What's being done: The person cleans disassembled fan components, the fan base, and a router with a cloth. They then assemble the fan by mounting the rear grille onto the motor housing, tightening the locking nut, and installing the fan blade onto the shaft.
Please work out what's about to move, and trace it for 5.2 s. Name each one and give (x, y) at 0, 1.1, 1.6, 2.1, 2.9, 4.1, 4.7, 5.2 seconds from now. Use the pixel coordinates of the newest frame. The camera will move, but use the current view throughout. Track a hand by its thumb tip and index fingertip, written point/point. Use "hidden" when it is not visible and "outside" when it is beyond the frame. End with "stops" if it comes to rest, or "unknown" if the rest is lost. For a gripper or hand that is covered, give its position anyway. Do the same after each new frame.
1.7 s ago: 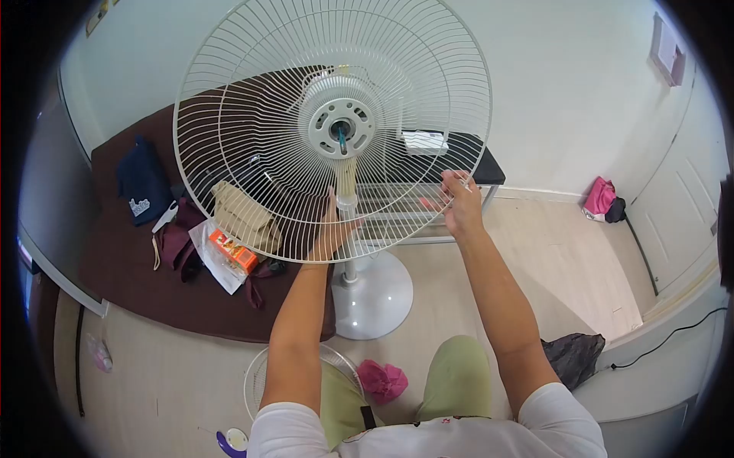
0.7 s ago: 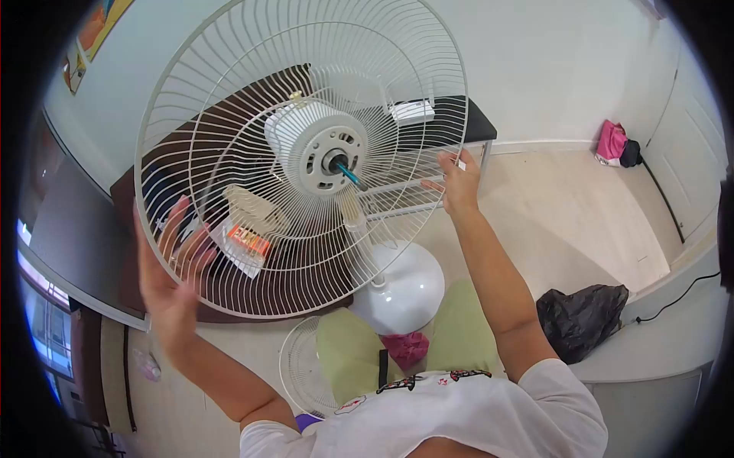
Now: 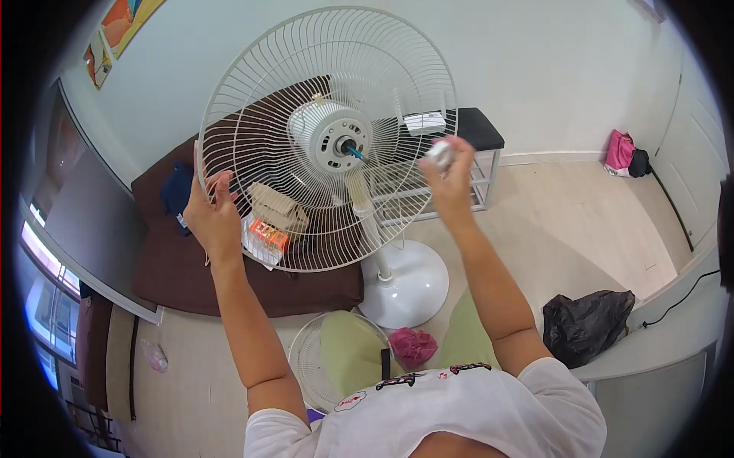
white wire rear fan grille: (333, 137) (319, 138) (314, 134) (315, 130) (309, 131) (308, 131) stops
white plastic locking nut: (439, 153) (343, 143) (339, 140) (344, 139) (339, 136) (337, 132) stops
right hand: (424, 156)/(444, 137) (338, 156)/(341, 128) (338, 158)/(337, 133) (341, 147)/(349, 128) (332, 148)/(334, 123) (339, 144)/(336, 114) (334, 145)/(343, 118) (333, 150)/(333, 120)

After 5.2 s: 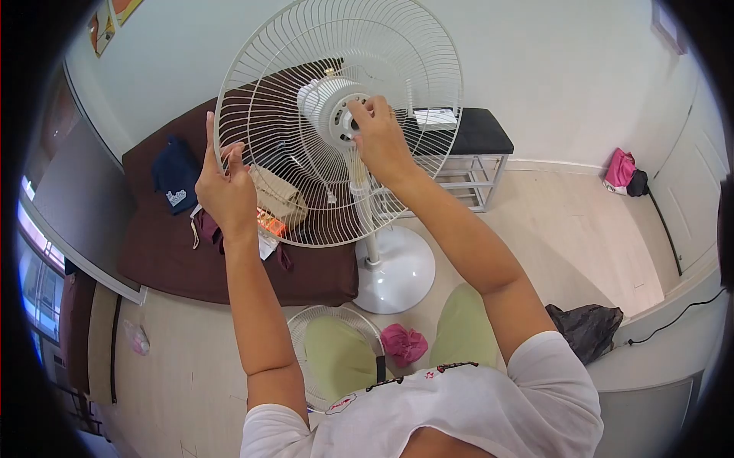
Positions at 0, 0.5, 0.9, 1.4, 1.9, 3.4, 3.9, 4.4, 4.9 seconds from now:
white wire rear fan grille: (339, 118) (332, 117) (333, 118) (335, 113) (342, 112) (342, 112) (342, 112) (339, 109) (334, 95)
white plastic locking nut: (354, 121) (350, 120) (355, 119) (353, 119) (354, 118) (358, 117) (358, 116) (356, 115) (349, 106)
left hand: (236, 144)/(211, 112) (238, 143)/(212, 113) (238, 143)/(216, 112) (222, 113)/(254, 101) (273, 79)/(296, 78) (291, 79)/(305, 73) (278, 219)/(264, 193) (296, 201)/(273, 189) (295, 193)/(264, 182)
right hand: (351, 138)/(356, 105) (347, 133)/(359, 107) (345, 131)/(363, 107) (341, 125)/(358, 99) (337, 131)/(362, 102) (349, 126)/(367, 104) (348, 126)/(370, 104) (348, 121)/(364, 94) (345, 116)/(353, 87)

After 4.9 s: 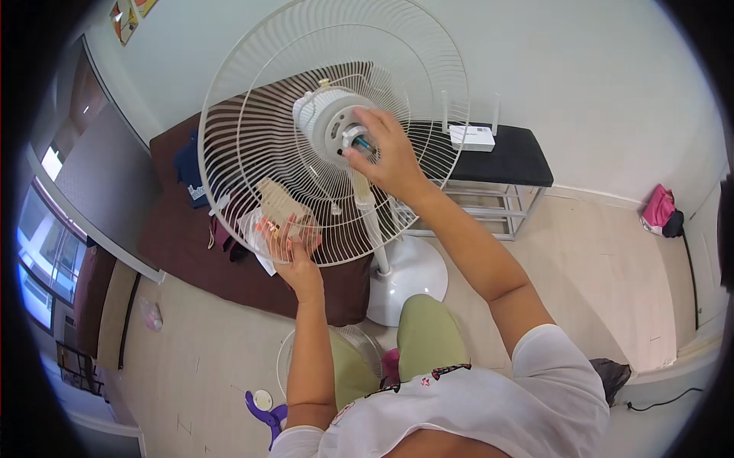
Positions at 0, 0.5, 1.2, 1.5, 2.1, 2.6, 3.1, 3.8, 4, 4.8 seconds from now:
white wire rear fan grille: (335, 128) (326, 128) (308, 120) (310, 129) (333, 136) (328, 125) (331, 121) (332, 119) (331, 118) (325, 115)
white plastic locking nut: (357, 139) (346, 137) (321, 126) (326, 141) (352, 157) (342, 145) (338, 135) (336, 132) (334, 131) (328, 121)
left hand: (294, 232)/(263, 216) (280, 222)/(252, 209) (327, 216)/(313, 202) (329, 227)/(317, 211) (347, 240)/(331, 221) (340, 223)/(324, 208) (340, 221)/(324, 207) (340, 222)/(324, 208) (339, 221)/(324, 208) (340, 216)/(323, 202)
right hand: (351, 151)/(363, 113) (333, 156)/(345, 107) (315, 148)/(318, 96) (317, 162)/(328, 101) (344, 172)/(350, 119) (331, 161)/(344, 110) (335, 141)/(341, 123) (329, 148)/(339, 116) (336, 147)/(330, 117) (333, 138)/(318, 114)

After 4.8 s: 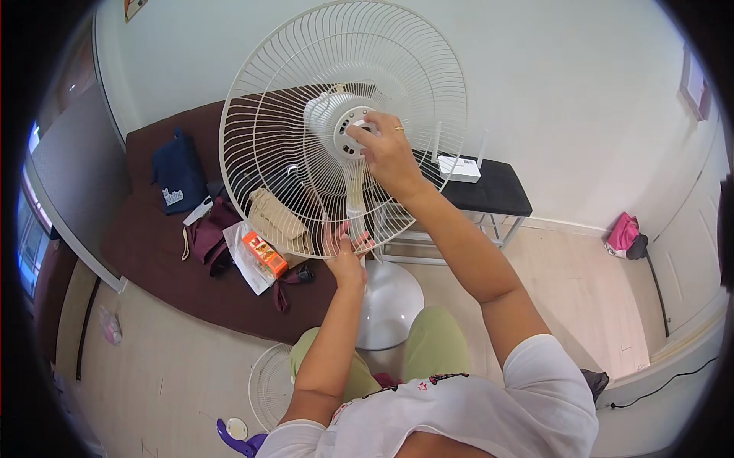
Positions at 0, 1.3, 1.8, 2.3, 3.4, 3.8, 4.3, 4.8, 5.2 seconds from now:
white plastic locking nut: (361, 133) (364, 126) (357, 129) (346, 123) (347, 127) stops
right hand: (361, 151)/(355, 124) (352, 133)/(376, 119) (345, 133)/(367, 114) (340, 138)/(349, 114) (341, 137)/(355, 110) (347, 142)/(351, 112) (349, 141)/(352, 112) (344, 136)/(362, 112) (348, 147)/(351, 110)

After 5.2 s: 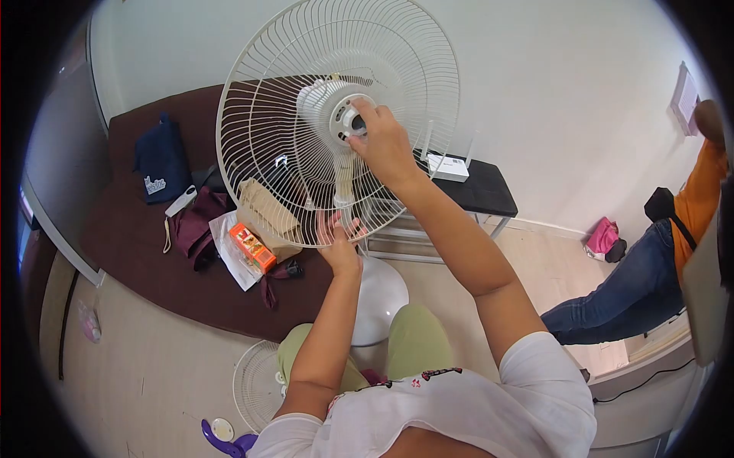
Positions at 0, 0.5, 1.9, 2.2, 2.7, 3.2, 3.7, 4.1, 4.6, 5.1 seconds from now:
white plastic locking nut: (354, 121) (361, 124) (373, 127) (372, 128) (375, 129) (379, 129) (377, 129) (373, 126) stops
right hand: (352, 140)/(358, 103) (356, 143)/(377, 107) (367, 144)/(387, 112) (376, 142)/(379, 113) (376, 146)/(388, 119) (375, 148)/(386, 120) (377, 148)/(385, 113) (363, 146)/(380, 114) (364, 147)/(370, 110) (359, 148)/(379, 109)

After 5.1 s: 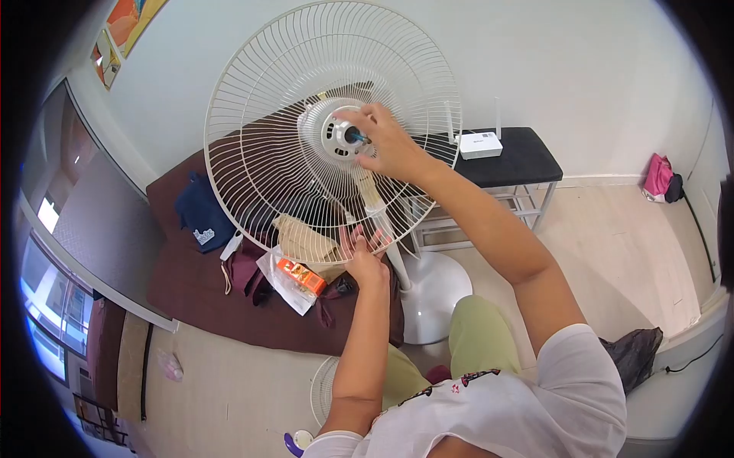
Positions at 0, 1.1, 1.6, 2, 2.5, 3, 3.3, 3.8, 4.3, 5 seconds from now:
white wire rear fan grille: (335, 132) (338, 132) (338, 131) (339, 132) (340, 132) (354, 145) (360, 146) (363, 147) (357, 149) (354, 146)
white plastic locking nut: (350, 135) (353, 135) (353, 134) (352, 135) (354, 134) (356, 144) (364, 148) (364, 153) (367, 153) (361, 148)
left hand: (360, 235)/(343, 224) (361, 235)/(343, 225) (361, 235)/(342, 226) (361, 236)/(343, 226) (361, 235)/(342, 225) (368, 247)/(352, 235) stops
right hand: (350, 158)/(354, 115) (346, 165)/(377, 132) (360, 167)/(390, 141) (358, 160)/(357, 122) (345, 148)/(364, 115) (351, 157)/(381, 142) (354, 148)/(387, 150) (369, 128)/(374, 169) (368, 128)/(380, 162) (351, 152)/(385, 144)

